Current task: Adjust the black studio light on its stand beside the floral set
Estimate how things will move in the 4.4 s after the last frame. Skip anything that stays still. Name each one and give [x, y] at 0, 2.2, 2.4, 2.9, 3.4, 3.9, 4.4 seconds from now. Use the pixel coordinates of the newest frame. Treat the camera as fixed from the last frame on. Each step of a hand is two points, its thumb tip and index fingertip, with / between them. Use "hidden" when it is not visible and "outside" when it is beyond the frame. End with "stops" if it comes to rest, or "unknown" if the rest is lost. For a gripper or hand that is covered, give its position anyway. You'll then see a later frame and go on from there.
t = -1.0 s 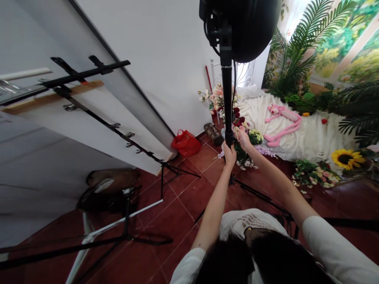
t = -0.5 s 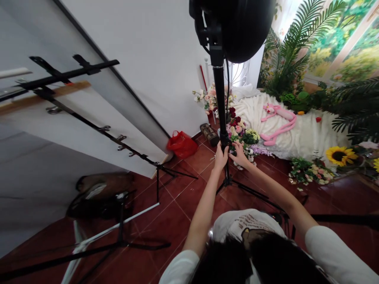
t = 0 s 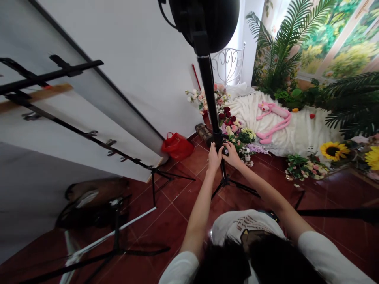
black studio light with round reflector on stand: [208, 88] [205, 85] [205, 85] [204, 90] [203, 92] [203, 96] [207, 101]
left hand: [222, 147]/[218, 142] [218, 138]/[217, 133] [219, 143]/[220, 140] [219, 144]/[221, 141] [220, 144]/[222, 141] [224, 144]/[221, 140] [234, 162]/[222, 157]
right hand: [222, 154]/[220, 145] [220, 140]/[220, 143] [225, 139]/[219, 145] [227, 139]/[219, 146] unknown

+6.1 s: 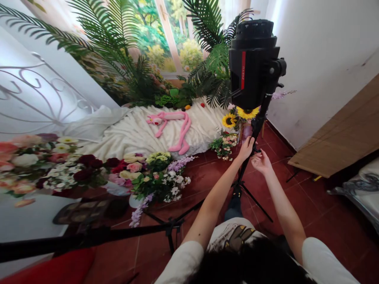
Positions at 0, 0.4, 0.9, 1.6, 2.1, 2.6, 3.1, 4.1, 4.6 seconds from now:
black studio light with red stripe on stand: [259, 87] [258, 85] [254, 91] [246, 96] [250, 104] stops
left hand: [254, 137]/[256, 141] [262, 129]/[261, 131] [261, 133]/[260, 133] [259, 136]/[254, 135] [259, 141]/[256, 141] stops
right hand: [258, 149]/[262, 155] [258, 150]/[259, 150] [263, 155]/[260, 152] [264, 159]/[264, 158] [257, 158]/[259, 153] [256, 153]/[258, 151] [258, 149]/[260, 159] [260, 152]/[260, 153] [255, 151]/[262, 157]

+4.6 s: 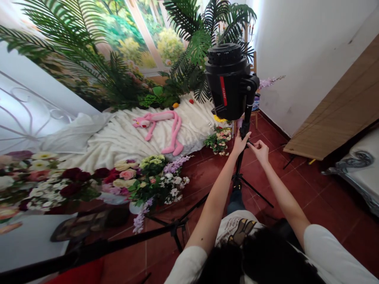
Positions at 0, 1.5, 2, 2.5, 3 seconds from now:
black studio light with red stripe on stand: [234, 95] [230, 165] stops
left hand: [251, 131]/[248, 132] [198, 192]/[201, 192] [109, 268]/[122, 255] [44, 264]/[67, 243] [45, 264]/[69, 244]
right hand: [248, 143]/[255, 148] [245, 147]/[249, 153] [189, 195]/[197, 196] [157, 228]/[171, 222] [91, 229]/[87, 231]

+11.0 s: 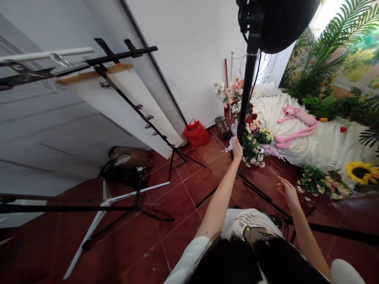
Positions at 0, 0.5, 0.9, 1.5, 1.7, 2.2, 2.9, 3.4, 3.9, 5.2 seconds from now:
black studio light with round reflector on stand: [248, 85] [279, 158] stops
black studio light with red stripe on stand: [355, 235] [355, 235] [355, 235] hidden outside outside outside outside hidden hidden
left hand: [235, 139]/[239, 137] [273, 175]/[274, 179] [347, 205]/[344, 211] outside outside outside outside outside outside outside
right hand: [281, 182]/[280, 179] [297, 197]/[295, 195] [340, 241]/[337, 239] outside outside outside outside outside outside outside

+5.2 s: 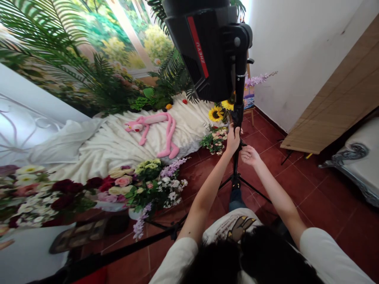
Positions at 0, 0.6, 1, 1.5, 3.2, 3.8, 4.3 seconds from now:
black studio light with red stripe on stand: [212, 59] [214, 59] [214, 61] [216, 60] [212, 185] stops
left hand: [237, 126]/[240, 127] [241, 138]/[238, 131] [241, 139]/[237, 132] [240, 140]/[237, 135] [88, 275]/[103, 262] [72, 260]/[71, 261] [76, 260]/[72, 263]
right hand: [244, 145]/[251, 151] [245, 145]/[246, 147] [244, 145]/[246, 149] [245, 143]/[246, 150] [165, 206]/[173, 206] [100, 244]/[111, 244] [57, 257]/[76, 251]

